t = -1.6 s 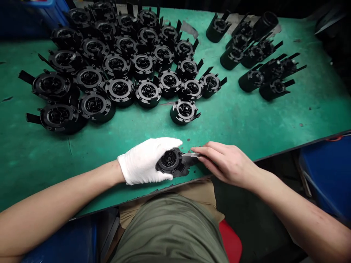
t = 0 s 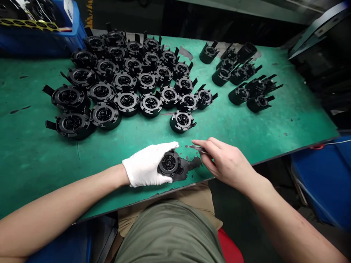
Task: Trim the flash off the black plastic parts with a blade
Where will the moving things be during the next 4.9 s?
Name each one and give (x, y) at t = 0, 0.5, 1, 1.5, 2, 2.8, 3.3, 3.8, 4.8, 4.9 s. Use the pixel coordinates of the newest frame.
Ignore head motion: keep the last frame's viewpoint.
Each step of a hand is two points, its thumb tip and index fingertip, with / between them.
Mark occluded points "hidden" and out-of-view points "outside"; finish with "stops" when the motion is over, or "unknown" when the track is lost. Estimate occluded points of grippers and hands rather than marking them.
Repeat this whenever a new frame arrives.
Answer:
round black plastic part: (170, 164) (164, 152) (167, 153) (165, 151) (165, 157) stops
slim metal trimming knife: (198, 148) (181, 163) (182, 157) (185, 160) (182, 162) (180, 161) (183, 162) (183, 160) stops
left hand: (170, 179)/(178, 145) (168, 164)/(170, 137) (174, 175)/(170, 140) (172, 166)/(163, 130) (165, 171)/(172, 141) stops
right hand: (203, 152)/(194, 143) (186, 170)/(181, 160) (186, 162)/(183, 153) (192, 168)/(186, 154) (195, 173)/(184, 157) (201, 169)/(184, 156) (194, 170)/(188, 157) (203, 171)/(188, 158) (203, 166)/(184, 156) (202, 165)/(184, 156)

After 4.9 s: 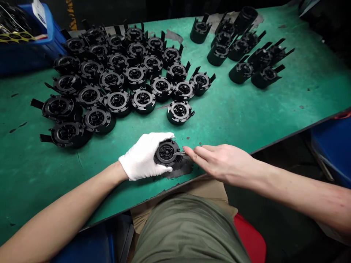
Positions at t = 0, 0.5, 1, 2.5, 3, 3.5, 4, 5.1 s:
slim metal trimming knife: (183, 153) (183, 153) (186, 151) (177, 155) (177, 157) (190, 158) (187, 159) (190, 162)
left hand: (170, 167)/(173, 136) (168, 168)/(174, 136) (159, 161)/(173, 137) (158, 157)/(173, 136) (159, 155)/(173, 135) (159, 157)/(170, 138) (163, 157)/(169, 134) (174, 169)/(176, 145)
right hand: (207, 156)/(186, 149) (203, 152)/(185, 147) (195, 151)/(190, 144) (193, 153)/(184, 152) (191, 159)/(183, 152) (198, 165)/(190, 153) (191, 165)/(186, 153) (199, 168)/(194, 157)

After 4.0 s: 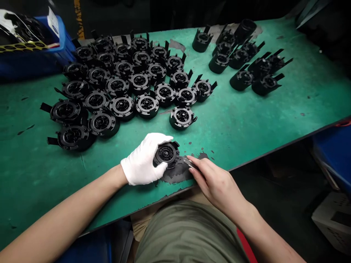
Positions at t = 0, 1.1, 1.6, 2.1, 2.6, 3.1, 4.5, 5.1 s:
round black plastic part: (167, 154) (173, 162) (162, 161) (166, 158) (170, 155) stops
slim metal trimming knife: (189, 164) (192, 167) (181, 163) (189, 154) (188, 156) stops
left hand: (165, 161)/(172, 139) (176, 174)/(178, 150) (171, 166)/(165, 149) unknown
right hand: (193, 170)/(188, 158) (201, 173)/(196, 162) (192, 170)/(188, 156) (195, 166)/(191, 152) (195, 163)/(191, 150) (192, 161)/(188, 150) (197, 159)/(187, 153) (196, 157)/(188, 152)

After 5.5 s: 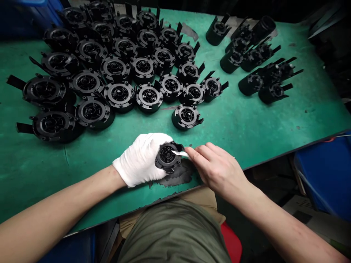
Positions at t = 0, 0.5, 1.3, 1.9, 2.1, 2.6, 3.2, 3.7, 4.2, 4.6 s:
slim metal trimming knife: (183, 153) (182, 152) (182, 153) (183, 149) (197, 160) (187, 154) (187, 156) (188, 155) (184, 164) (183, 163)
left hand: (173, 159)/(170, 153) (174, 159)/(171, 152) (171, 160)/(172, 144) (174, 162)/(175, 148) (174, 164)/(175, 149) (175, 164)/(175, 154) (175, 163)/(172, 157) (176, 169)/(173, 154) (180, 171)/(175, 143) (179, 171)/(176, 141)
right hand: (195, 157)/(187, 151) (195, 158)/(187, 149) (192, 159)/(186, 151) (193, 158)/(186, 149) (199, 167)/(193, 156) (194, 160)/(189, 149) (198, 161)/(193, 156) (198, 160)/(193, 154) (191, 170)/(187, 158) (191, 169)/(186, 158)

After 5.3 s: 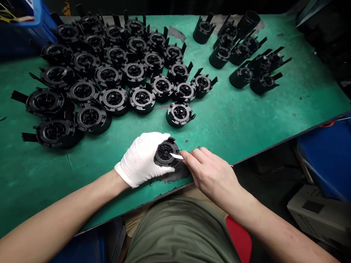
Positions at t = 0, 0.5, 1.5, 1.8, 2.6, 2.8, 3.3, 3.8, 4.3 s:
round black plastic part: (167, 153) (165, 156) (166, 156) (170, 159) (190, 164) (195, 165) (215, 187) (215, 187) (190, 173)
slim metal trimming knife: (179, 156) (178, 152) (214, 146) (201, 146) (205, 136) (216, 140) (218, 149) (216, 157) (197, 170)
left hand: (176, 165)/(170, 141) (176, 160)/(170, 142) (171, 164)/(169, 134) (173, 171)/(161, 128) (176, 164)/(148, 138) (174, 160)/(149, 134) (166, 174)/(144, 140) (173, 182)/(156, 161) (171, 176)/(178, 151)
right hand: (192, 160)/(184, 155) (187, 158)/(181, 150) (209, 152)/(204, 139) (199, 150)/(196, 145) (208, 138)/(206, 136) (216, 144)/(215, 142) (216, 154)/(213, 144) (214, 163)/(210, 153) (202, 177)/(195, 169)

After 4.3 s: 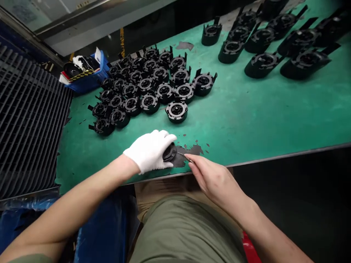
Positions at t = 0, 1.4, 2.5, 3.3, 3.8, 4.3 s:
round black plastic part: (167, 152) (163, 159) stops
slim metal trimming knife: (187, 158) (175, 167) (175, 164) (177, 167) (175, 168) (176, 160)
left hand: (169, 164)/(176, 143) (163, 176)/(159, 150) stops
right hand: (191, 165)/(185, 157) (184, 172)/(179, 168) (182, 169)/(180, 171) (194, 173)/(185, 175) (191, 177)/(183, 175) (191, 166)/(185, 168)

